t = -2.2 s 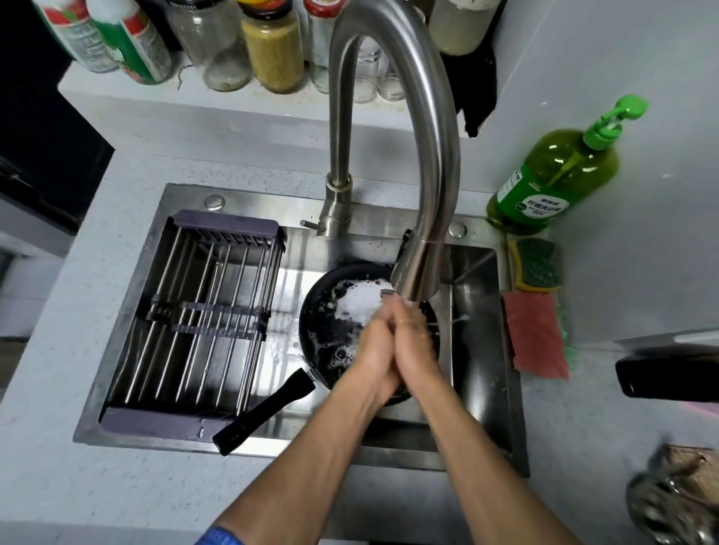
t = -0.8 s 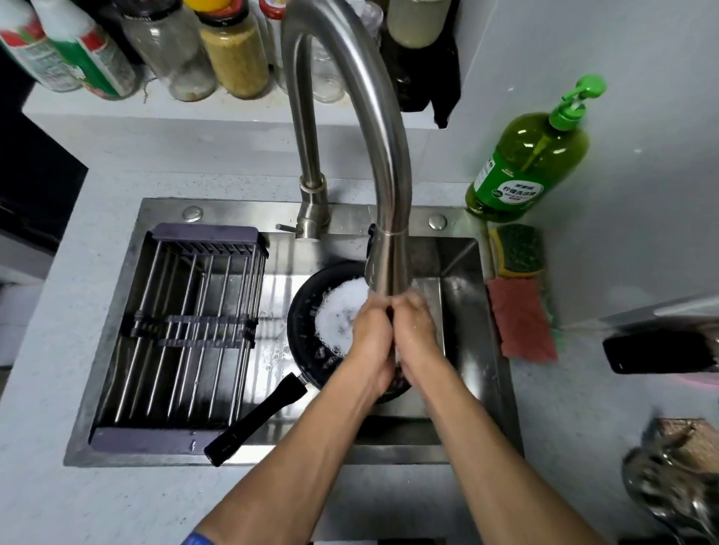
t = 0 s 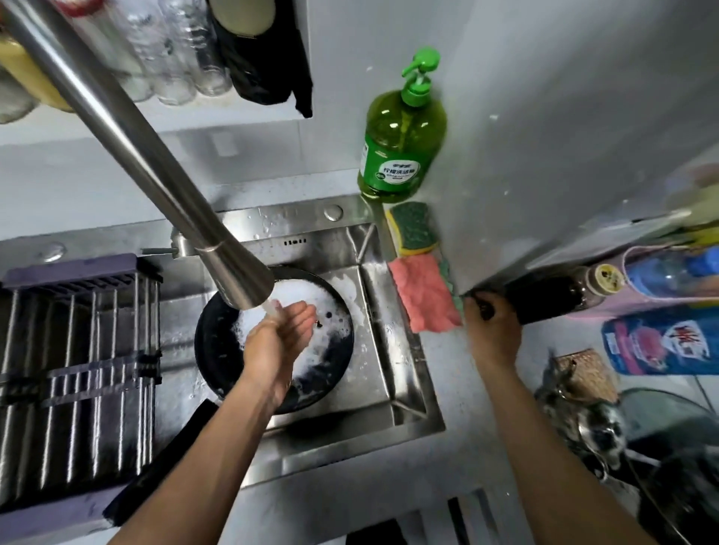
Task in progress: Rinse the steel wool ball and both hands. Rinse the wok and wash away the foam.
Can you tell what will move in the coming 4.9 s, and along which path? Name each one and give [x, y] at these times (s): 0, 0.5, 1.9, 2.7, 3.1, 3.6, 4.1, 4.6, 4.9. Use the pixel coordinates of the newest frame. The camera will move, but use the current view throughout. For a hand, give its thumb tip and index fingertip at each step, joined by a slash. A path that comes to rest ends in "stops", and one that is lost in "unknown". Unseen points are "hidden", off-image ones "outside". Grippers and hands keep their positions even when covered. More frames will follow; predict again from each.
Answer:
black wok: [275, 339] [275, 339] [275, 339] [288, 334] stops
pull-out faucet spray head: [236, 271] [236, 271] [236, 271] [236, 292] [289, 352] [221, 338] [255, 264] [335, 292] [331, 313]
left hand: [283, 303]/[310, 308] [244, 293]/[285, 283] [286, 343]/[295, 344] [192, 435]/[186, 428] [194, 431]/[188, 423] [192, 431]/[188, 424] [194, 430]/[189, 422] [197, 431]/[190, 425] [208, 422]/[198, 401]
right hand: [470, 308]/[471, 306] [263, 287]/[242, 278] [251, 312]/[242, 323] [196, 295]/[205, 282] [265, 363]/[283, 363] [193, 344]/[221, 338] [227, 274]/[250, 270] [308, 300]/[325, 304] [298, 319]/[321, 325]

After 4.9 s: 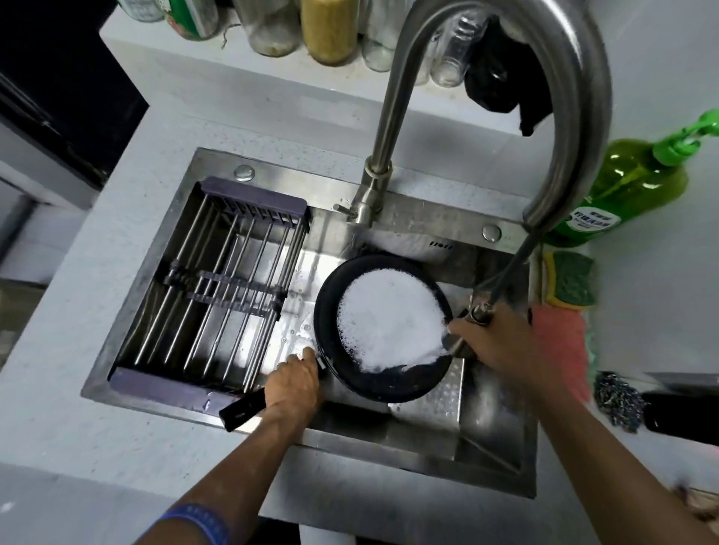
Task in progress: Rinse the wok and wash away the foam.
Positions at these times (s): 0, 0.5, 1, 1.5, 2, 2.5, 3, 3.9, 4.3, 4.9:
black wok: [384, 327] [388, 348] [404, 332] [399, 329] [389, 329] [385, 325] [376, 326] stops
pull-out faucet spray head: [467, 330] [464, 316] [474, 280] [416, 288] [473, 269] [484, 294] [505, 257] stops
left hand: [309, 375]/[306, 352] [331, 395]/[306, 395] [317, 387]/[308, 367] [314, 386]/[310, 367] [305, 388]/[302, 367] [301, 388]/[298, 369] [312, 383]/[298, 360] [325, 380]/[302, 354] stops
right hand: [448, 326]/[464, 340] [451, 300]/[464, 323] [461, 272]/[486, 293] [404, 282]/[401, 282] [456, 268]/[466, 274] [461, 292]/[476, 311] [392, 354]/[392, 344] [370, 315]/[386, 305] [343, 302]/[362, 283] [371, 302]/[389, 289]

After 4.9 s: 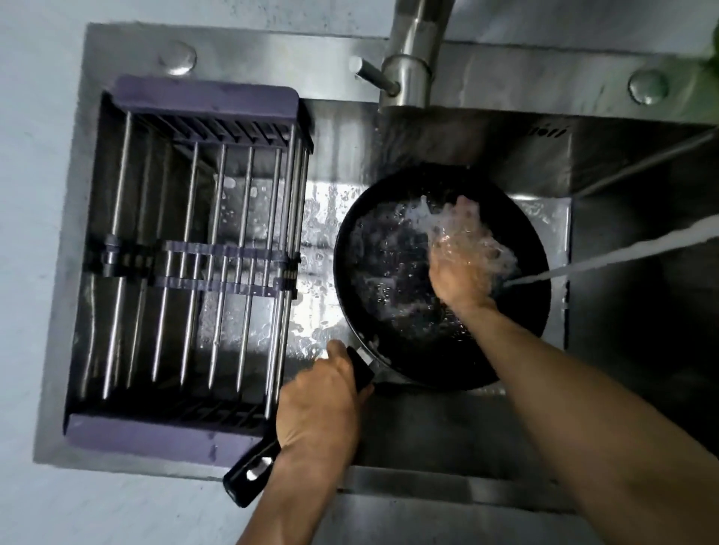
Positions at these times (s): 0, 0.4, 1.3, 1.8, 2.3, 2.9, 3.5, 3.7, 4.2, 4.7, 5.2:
black wok: [442, 278] [442, 275] [438, 275] [443, 278] [443, 277] [440, 279] [457, 288] [473, 321] [509, 293] [492, 304] [536, 329]
left hand: [373, 376]/[338, 343] [366, 376]/[337, 342] [345, 375]/[334, 352] [354, 375]/[338, 347] [351, 379]/[339, 357] [350, 377]/[334, 353] [358, 390]/[353, 360] [394, 461]/[334, 438] [443, 506]/[400, 501] [434, 525]/[402, 516] [506, 535]/[455, 538]
right hand: [423, 243]/[445, 219] [398, 225]/[429, 198] [455, 346]/[453, 313] [403, 287]/[428, 253] [383, 217]/[418, 195] [392, 306]/[403, 327] outside unknown

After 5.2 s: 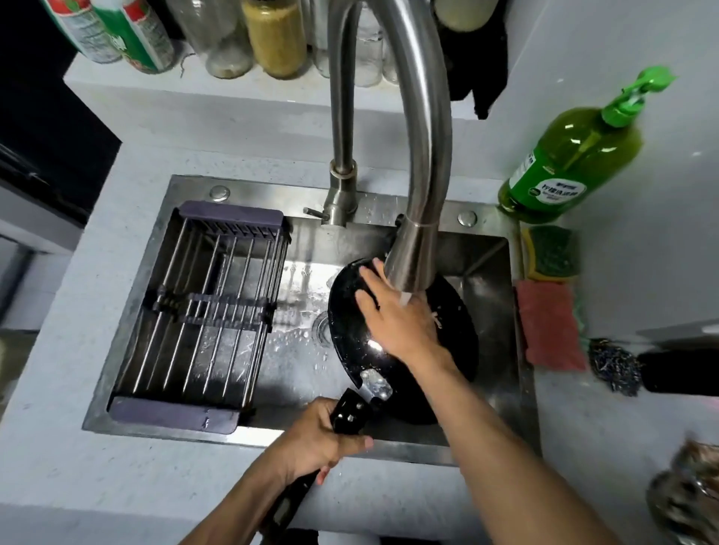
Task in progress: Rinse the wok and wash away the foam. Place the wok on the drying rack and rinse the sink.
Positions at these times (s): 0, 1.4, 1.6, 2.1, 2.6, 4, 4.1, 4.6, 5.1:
black wok: [402, 339] [286, 338] [179, 314] [171, 300] [162, 304] stops
pull-out faucet spray head: [412, 256] [412, 256] [412, 256] [412, 256] [412, 256] [372, 244] [419, 255] [483, 276] [445, 344]
left hand: [375, 446]/[346, 447] [266, 514]/[227, 532] [164, 488]/[112, 511] [133, 428]/[132, 412] [138, 428]/[104, 419] [232, 440]/[246, 399] [232, 437]/[247, 398] [231, 429]/[245, 394] [238, 421]/[244, 393]
right hand: [373, 288]/[387, 270] [359, 360]/[370, 338] [257, 323]/[282, 298] [212, 330]/[249, 297] [260, 357]/[280, 333] [357, 255]/[365, 245] [397, 264]/[403, 251] [462, 283]/[485, 284] [421, 350]/[437, 355]

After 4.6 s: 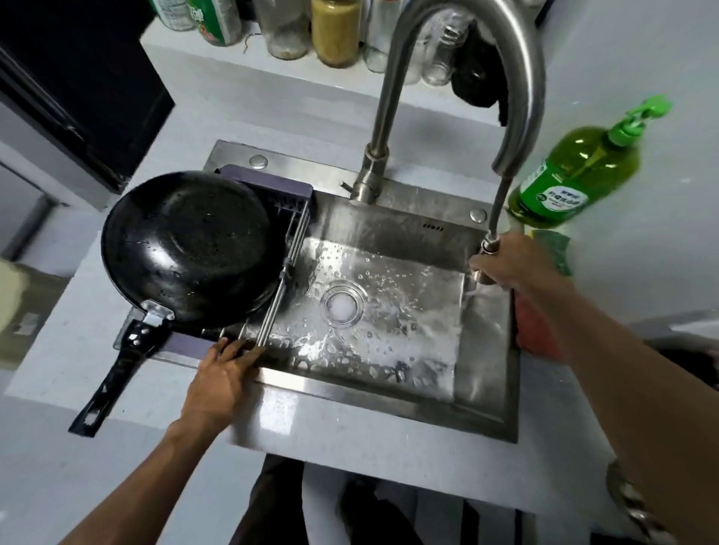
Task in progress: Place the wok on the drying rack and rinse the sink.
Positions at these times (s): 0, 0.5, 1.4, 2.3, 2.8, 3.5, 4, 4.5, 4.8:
pull-out faucet spray head: [486, 261] [447, 312] [373, 273] [363, 273] [368, 274] [439, 238] [469, 285] [369, 319] [284, 306]
right hand: [468, 265]/[487, 268] [426, 314]/[438, 320] [360, 273]/[359, 274] [351, 273]/[350, 274] [353, 260]/[356, 276] [427, 238]/[426, 238] [447, 277]/[465, 285] [353, 313]/[359, 327] [267, 301]/[264, 296]

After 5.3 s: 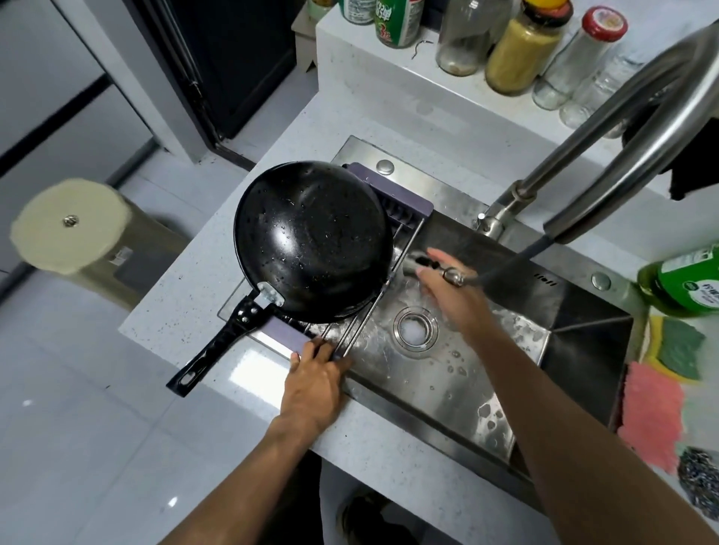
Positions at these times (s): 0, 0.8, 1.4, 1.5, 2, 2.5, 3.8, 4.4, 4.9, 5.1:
pull-out faucet spray head: [430, 269] [585, 317] [500, 325] [492, 312] [473, 309] [468, 316] [470, 314] [471, 272] [571, 314] [573, 358]
left hand: [343, 371]/[357, 346] [352, 371]/[356, 355] [399, 373]/[398, 365] [407, 372]/[407, 363] [405, 367]/[402, 351] [406, 364]/[405, 354] [371, 386]/[348, 343] [372, 385]/[348, 341] [378, 386]/[352, 338] [379, 386]/[353, 339]
right hand: [416, 271]/[418, 255] [571, 318]/[575, 310] [487, 323]/[487, 328] [482, 309]/[481, 317] [463, 305]/[459, 301] [462, 311]/[460, 311] [459, 309]/[454, 308] [458, 270]/[467, 254] [557, 321]/[566, 326] [554, 357]/[570, 372]

